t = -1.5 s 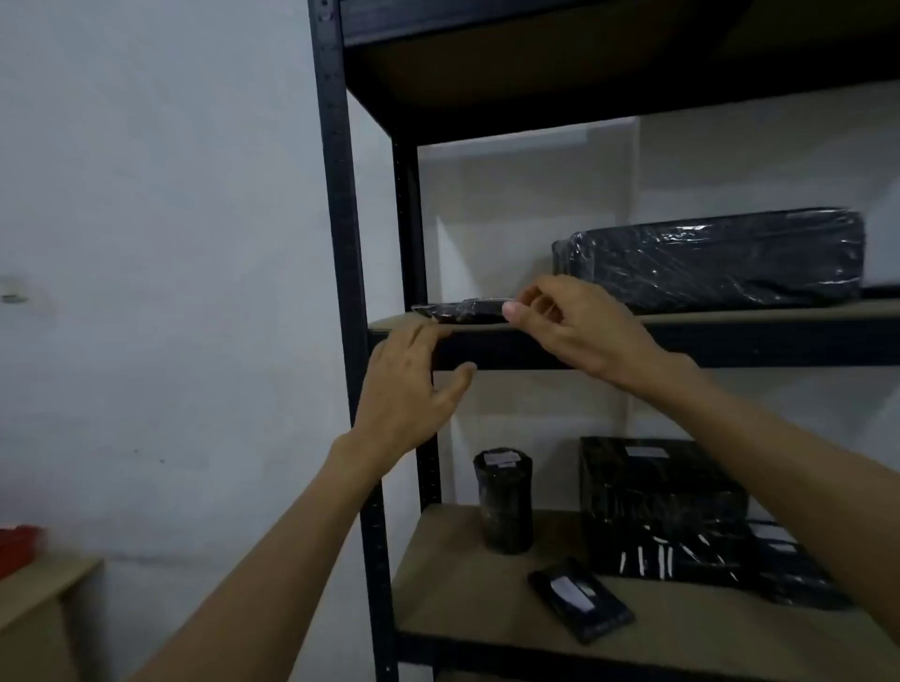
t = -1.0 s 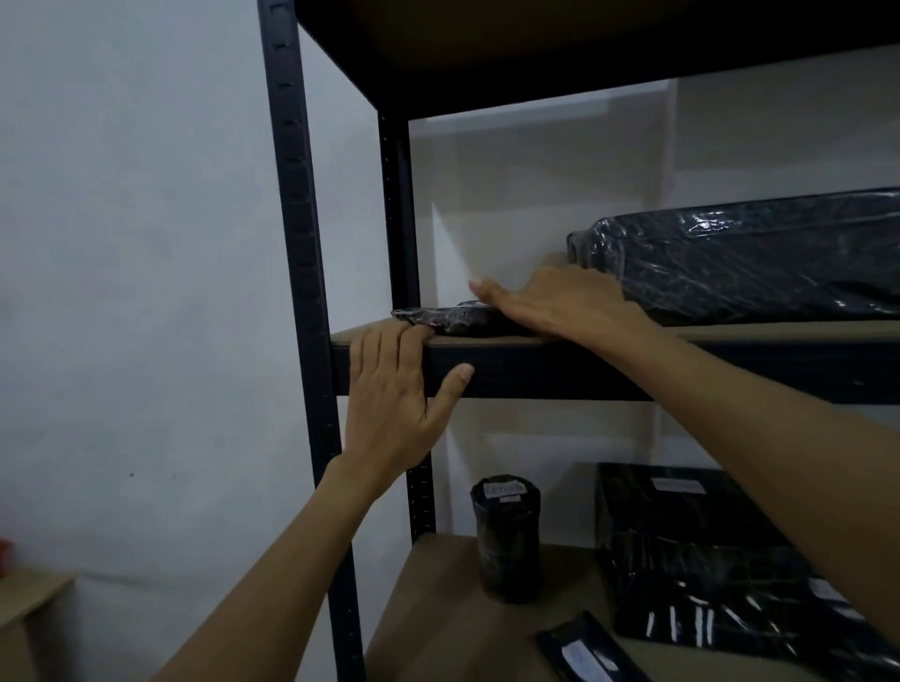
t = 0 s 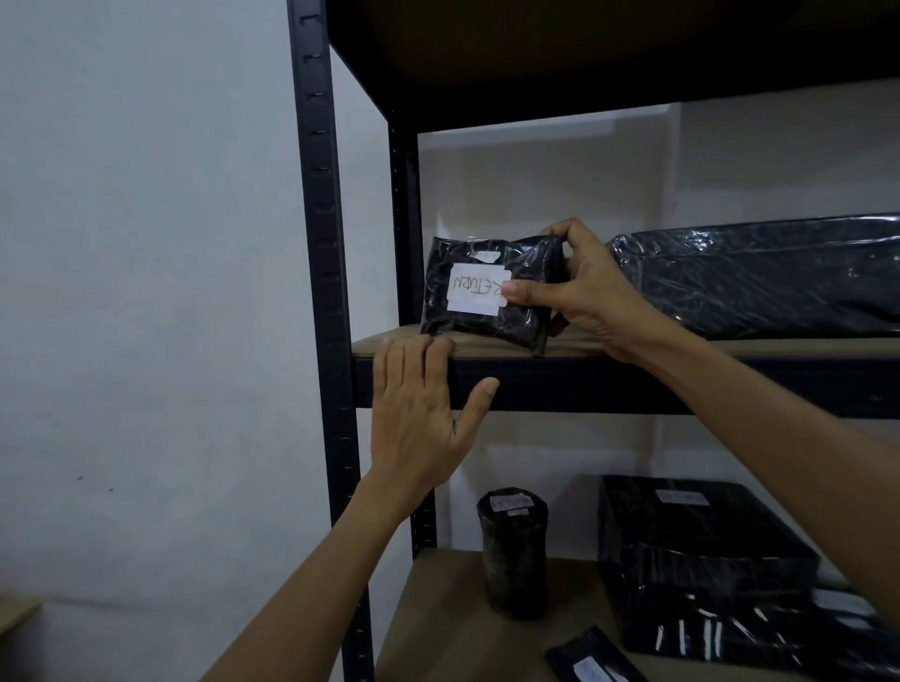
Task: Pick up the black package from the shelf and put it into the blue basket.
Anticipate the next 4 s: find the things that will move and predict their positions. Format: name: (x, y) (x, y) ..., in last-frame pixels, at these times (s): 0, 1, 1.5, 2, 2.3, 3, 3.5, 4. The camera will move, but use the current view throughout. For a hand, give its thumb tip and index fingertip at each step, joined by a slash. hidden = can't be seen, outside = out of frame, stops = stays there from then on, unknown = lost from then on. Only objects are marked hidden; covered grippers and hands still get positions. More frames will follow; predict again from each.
soft black pouch with RETURN label: (491, 291) (501, 332) (504, 331) (505, 325) (516, 285) (527, 289) (699, 527) hidden
left hand: (485, 373)/(448, 349) (485, 373)/(447, 351) (484, 373)/(446, 351) (486, 373)/(444, 351) (486, 372)/(446, 352) (486, 383)/(445, 347) (561, 678)/(541, 633) unknown
right hand: (506, 290)/(535, 249) (486, 307)/(515, 318) (508, 305)/(541, 299) (519, 303)/(531, 309) (557, 289)/(578, 258) (562, 296)/(582, 254) (789, 562)/(790, 473) unknown

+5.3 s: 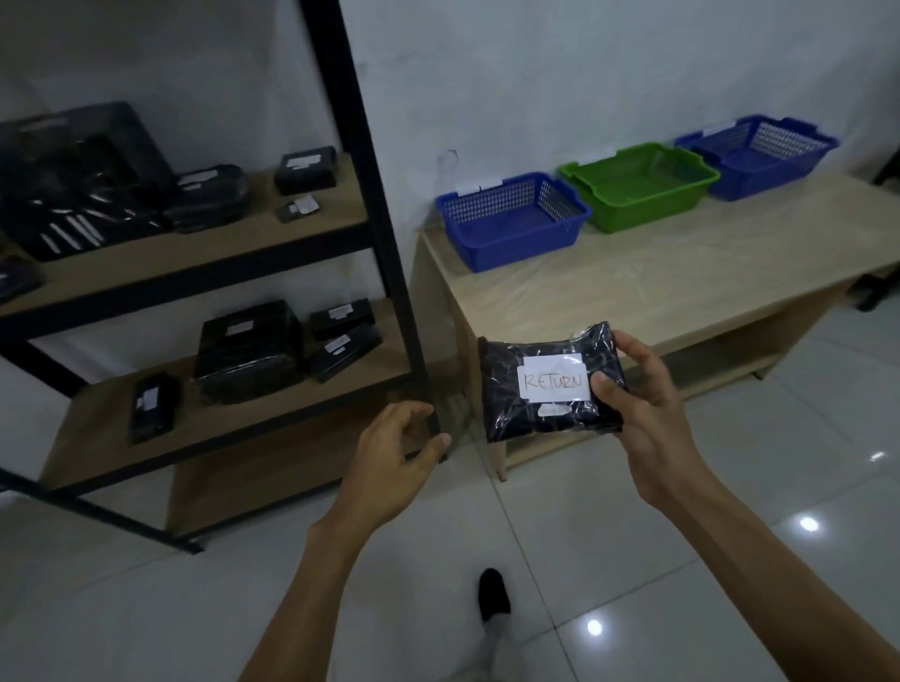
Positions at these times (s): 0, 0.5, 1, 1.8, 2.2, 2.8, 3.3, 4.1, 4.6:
soft black pouch with RETURN label: (550, 381) (565, 260) (546, 203) (483, 228) stops
left hand: (445, 434)/(436, 409) (499, 285)/(492, 282) (500, 221)/(494, 218) (458, 226)/(440, 207) (459, 226)/(440, 208) (458, 227)/(440, 206) (473, 215)/(460, 204) (465, 230)/(453, 208) (50, 424)/(52, 380)
right hand: (591, 380)/(603, 334) (590, 246)/(599, 222) (566, 191)/(567, 178) (492, 228)/(495, 206) (478, 233)/(474, 219) (476, 231)/(473, 217) (500, 214)/(495, 202) (540, 222)/(512, 179) (244, 348)/(176, 228)

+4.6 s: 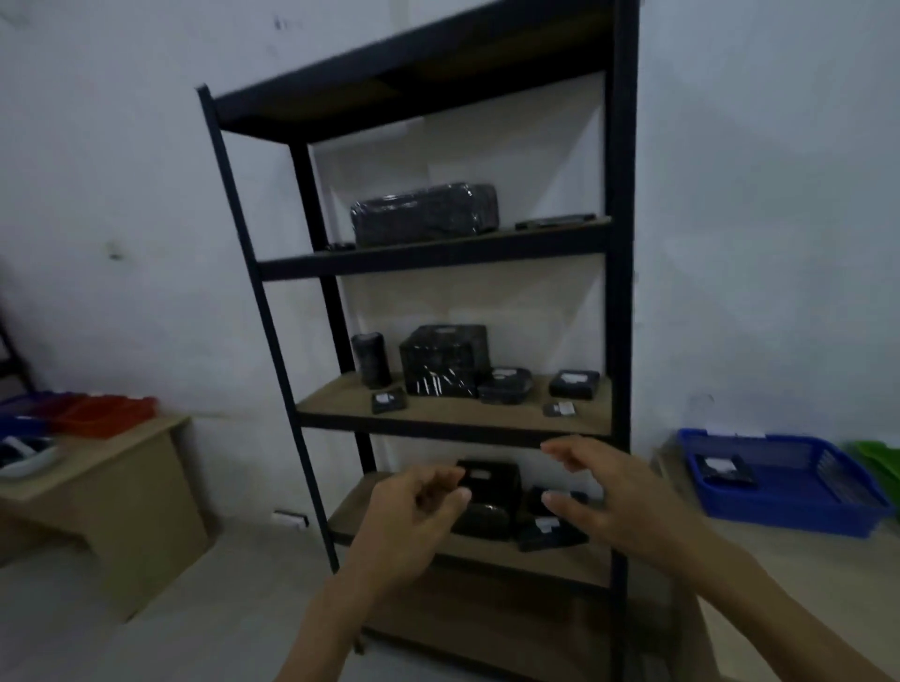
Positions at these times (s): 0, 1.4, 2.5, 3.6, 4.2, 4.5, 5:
small square black package with RETURN label: (339, 246) (339, 246) (326, 239) (310, 222) (317, 232) (309, 233) (309, 231)
left hand: (463, 492)/(469, 475) (292, 254)/(291, 240) (301, 259)/(298, 261) stops
right hand: (539, 495)/(532, 437) (295, 255)/(301, 246) (325, 240)/(337, 229) (309, 213)/(305, 200) (313, 226)/(303, 209) (306, 228)/(298, 207) (312, 238)/(314, 210)

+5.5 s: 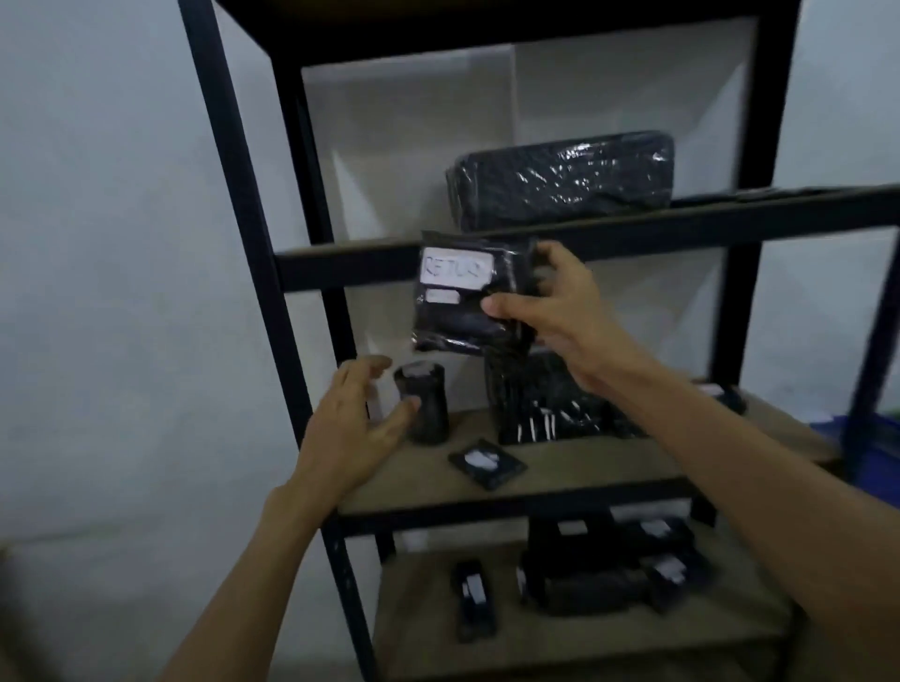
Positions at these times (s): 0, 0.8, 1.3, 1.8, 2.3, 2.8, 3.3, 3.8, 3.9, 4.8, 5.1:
small square black package with RETURN label: (474, 294) outside outside outside outside outside (867, 481) (851, 493) (852, 491) (857, 487) (866, 482)
left hand: (414, 396)/(394, 363) outside outside outside outside outside/(845, 450) outside/(825, 459) outside/(814, 459) outside/(812, 453) outside/(817, 447) outside/(829, 454)
right hand: (483, 310)/(508, 260) outside outside outside outside outside (867, 475)/(860, 470) (854, 488)/(857, 484) (857, 489)/(853, 477) (872, 488)/(866, 480) outside

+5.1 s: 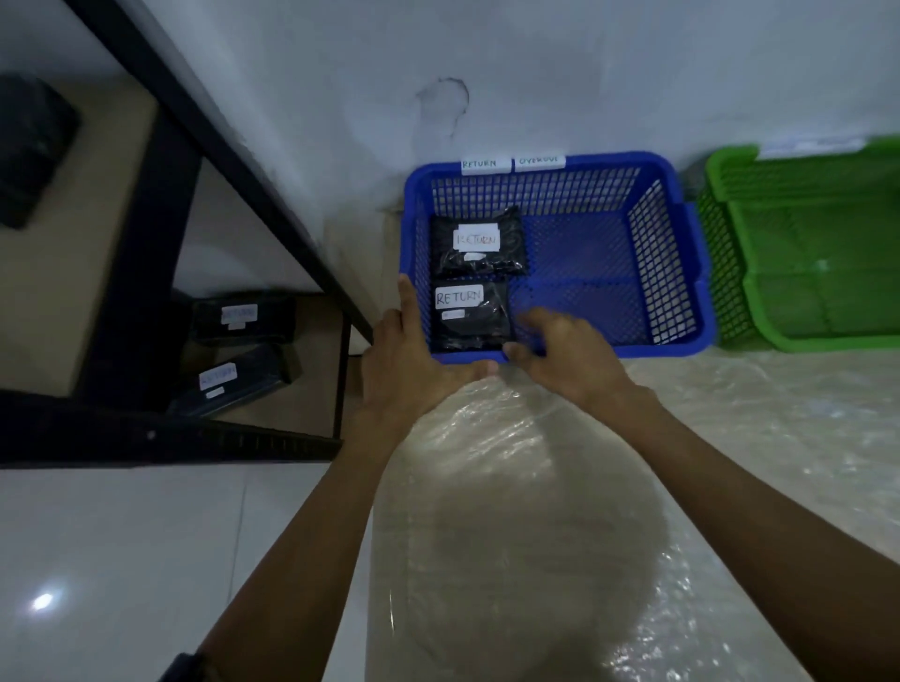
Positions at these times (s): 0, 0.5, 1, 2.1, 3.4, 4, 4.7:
left hand: (499, 367)/(402, 270) (436, 655)/(393, 587) unknown
right hand: (504, 344)/(521, 325) (535, 671)/(533, 574) unknown

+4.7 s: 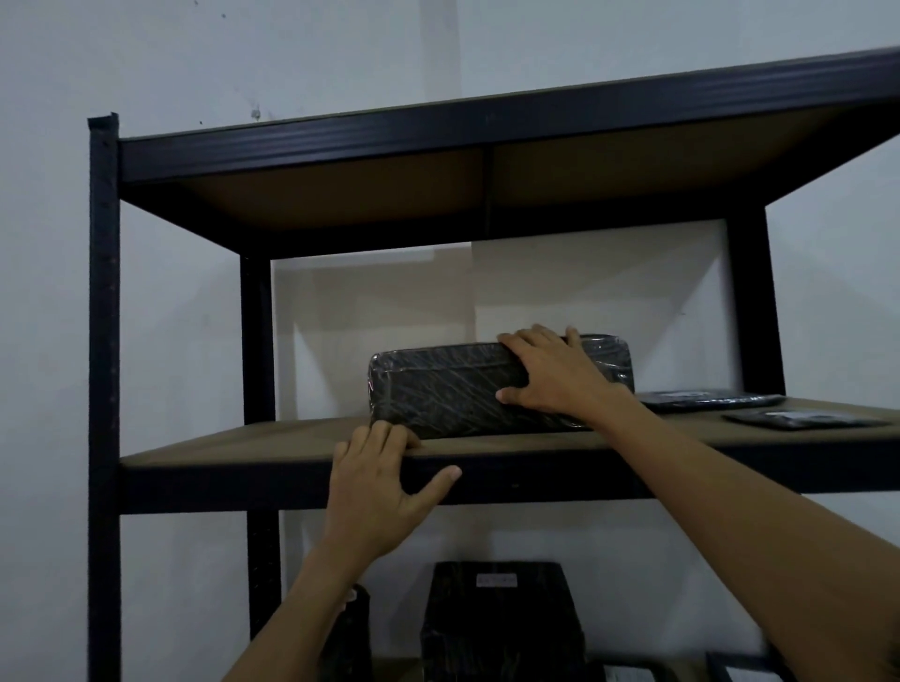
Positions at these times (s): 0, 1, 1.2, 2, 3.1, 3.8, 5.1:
large long black plastic-wrapped box: (499, 387) (557, 389) stops
flat rectangular black package with RETURN label: (707, 401) (707, 401) (707, 401) (721, 401) (718, 369) (751, 294) hidden
left hand: (452, 462)/(415, 453) (712, 458)/(649, 446) (792, 428)/(725, 434) (704, 389)/(651, 397) (690, 394)/(670, 396) (709, 319)/(689, 318) unknown
right hand: (493, 391)/(499, 325) (827, 448)/(793, 399) outside/(880, 408) (821, 411)/(796, 400) (830, 416)/(806, 381) (885, 470)/(874, 415) unknown

